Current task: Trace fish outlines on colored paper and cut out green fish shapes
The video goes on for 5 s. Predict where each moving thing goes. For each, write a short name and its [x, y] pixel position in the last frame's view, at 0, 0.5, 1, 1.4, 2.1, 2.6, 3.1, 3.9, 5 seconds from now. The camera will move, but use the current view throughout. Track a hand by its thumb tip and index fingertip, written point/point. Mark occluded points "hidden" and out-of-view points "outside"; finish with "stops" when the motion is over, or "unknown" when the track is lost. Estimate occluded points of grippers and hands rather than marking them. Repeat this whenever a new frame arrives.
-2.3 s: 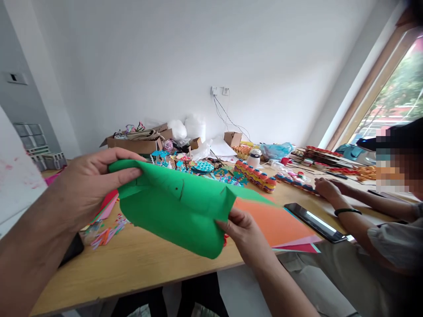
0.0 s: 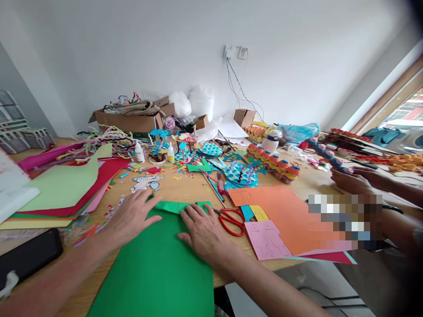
green paper sheet with fish outlines: [161, 264] [159, 263] [181, 265] [178, 264] [177, 262] [177, 259] stops
left hand: [156, 213]/[159, 200] [150, 203]/[156, 203] unknown
right hand: [177, 235]/[179, 215] [178, 233]/[181, 221] [196, 207]/[192, 198] [195, 211]/[193, 210] [202, 204]/[197, 203] [204, 199]/[200, 197] [206, 222]/[194, 218] [208, 218]/[195, 208] [200, 215]/[191, 212]

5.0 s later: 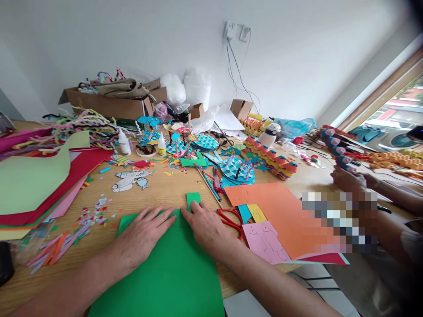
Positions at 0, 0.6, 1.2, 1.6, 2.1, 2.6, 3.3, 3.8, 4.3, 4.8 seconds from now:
green paper sheet with fish outlines: [165, 266] [166, 267] [166, 266] [166, 267] [165, 267] [166, 270] [165, 273] [165, 275] [164, 277] [160, 281]
left hand: [155, 228]/[176, 219] [148, 224]/[172, 214] [155, 220]/[172, 212] [158, 221]/[174, 215] [160, 223]/[173, 216] [161, 223]/[175, 217] [160, 223]/[174, 216] [160, 223]/[174, 216] [153, 224]/[167, 219] [140, 228]/[157, 222]
right hand: [195, 218]/[184, 214] [190, 221]/[184, 211] [191, 219]/[186, 217] [192, 222]/[185, 215] [191, 219]/[182, 211] [191, 220]/[181, 212] [195, 222]/[185, 212] [197, 221]/[188, 219] [190, 221]/[181, 219] [177, 220]/[173, 223]

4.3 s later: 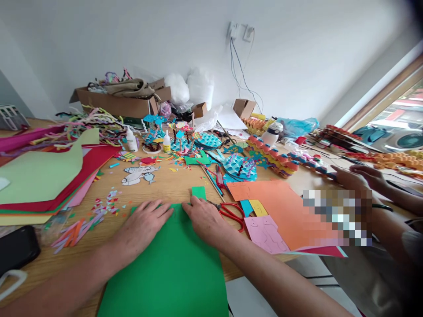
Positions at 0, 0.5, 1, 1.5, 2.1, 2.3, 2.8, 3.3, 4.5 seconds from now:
green paper sheet with fish outlines: [171, 262] [167, 265] [167, 266] [165, 268] [164, 269] [165, 269] [165, 273] stops
left hand: [160, 215]/[172, 211] [148, 218]/[163, 213] [141, 219]/[157, 214] [123, 223]/[146, 214] [121, 224]/[141, 212] [119, 223]/[133, 221] [125, 220]/[132, 222] [108, 225]/[131, 211] [143, 234]/[149, 215]
right hand: [194, 212]/[186, 211] [183, 211]/[179, 214] [172, 211]/[167, 211] [168, 213]/[163, 212] [149, 214]/[146, 212] [146, 214]/[141, 211] [136, 215]/[134, 214] [205, 209]/[190, 203] [186, 218]/[180, 214]

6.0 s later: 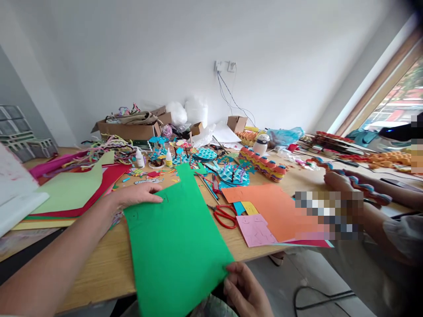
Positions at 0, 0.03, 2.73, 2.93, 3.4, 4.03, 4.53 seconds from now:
green paper sheet with fish outlines: [177, 242] [176, 236] [191, 220] [169, 198] [149, 198] [147, 256] [157, 253]
red-handled scissors: [222, 214] [222, 214] [222, 214] [223, 213] [235, 212] [271, 256] [233, 262]
left hand: [164, 201]/[169, 200] [163, 197]/[169, 196] [166, 179]/[173, 154] [149, 164]/[155, 149] [128, 158]/[139, 144] [168, 203]/[176, 190] [178, 224]/[196, 218]
right hand: [228, 276]/[225, 272] [228, 275]/[225, 272] [201, 168]/[199, 169] [221, 214]/[216, 206] [230, 211]/[233, 213] [270, 237]/[257, 253] [230, 241]/[220, 264]

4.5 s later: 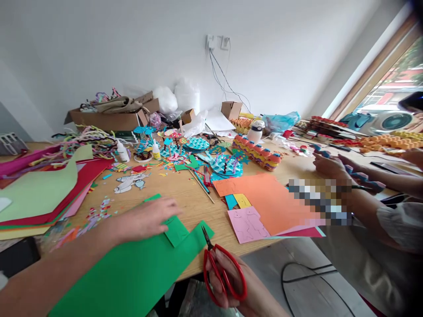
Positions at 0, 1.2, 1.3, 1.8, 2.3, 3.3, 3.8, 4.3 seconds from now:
green paper sheet with fish outlines: [129, 269] [105, 265] [105, 265] [105, 265] [105, 265] [128, 267] [123, 276] [119, 263]
red-handled scissors: [220, 267] [195, 265] [186, 250] [193, 239] [210, 228] [262, 240] [241, 252] [244, 248]
left hand: [161, 226]/[182, 217] [200, 241]/[207, 242] [188, 229]/[195, 230] [195, 228]/[204, 214] [208, 249]/[225, 224] [137, 210]/[144, 204] [148, 225]/[154, 213] [136, 291]/[165, 269]
right hand: [217, 245]/[206, 269] [202, 270]/[198, 262] [206, 271]/[198, 259] [210, 256]/[200, 237] [205, 256]/[193, 234] [252, 247]/[236, 227] [233, 260]/[219, 246] [234, 251]/[223, 234]

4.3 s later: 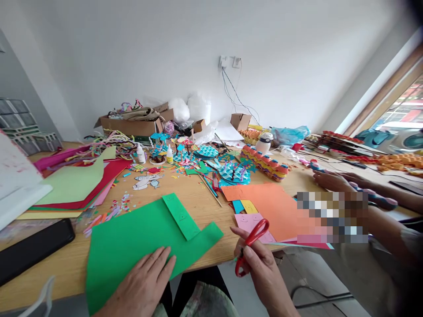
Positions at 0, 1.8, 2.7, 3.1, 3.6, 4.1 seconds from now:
green paper sheet with fish outlines: [137, 248] [169, 217] [172, 227] [172, 232] stops
red-handled scissors: [249, 248] hidden [255, 287] [249, 284] [235, 277] [232, 273]
left hand: [151, 274]/[176, 260] [142, 215]/[157, 210] [172, 244]/[190, 243] [166, 247]/[186, 256] [170, 248]/[185, 257] [187, 251]/[203, 248]

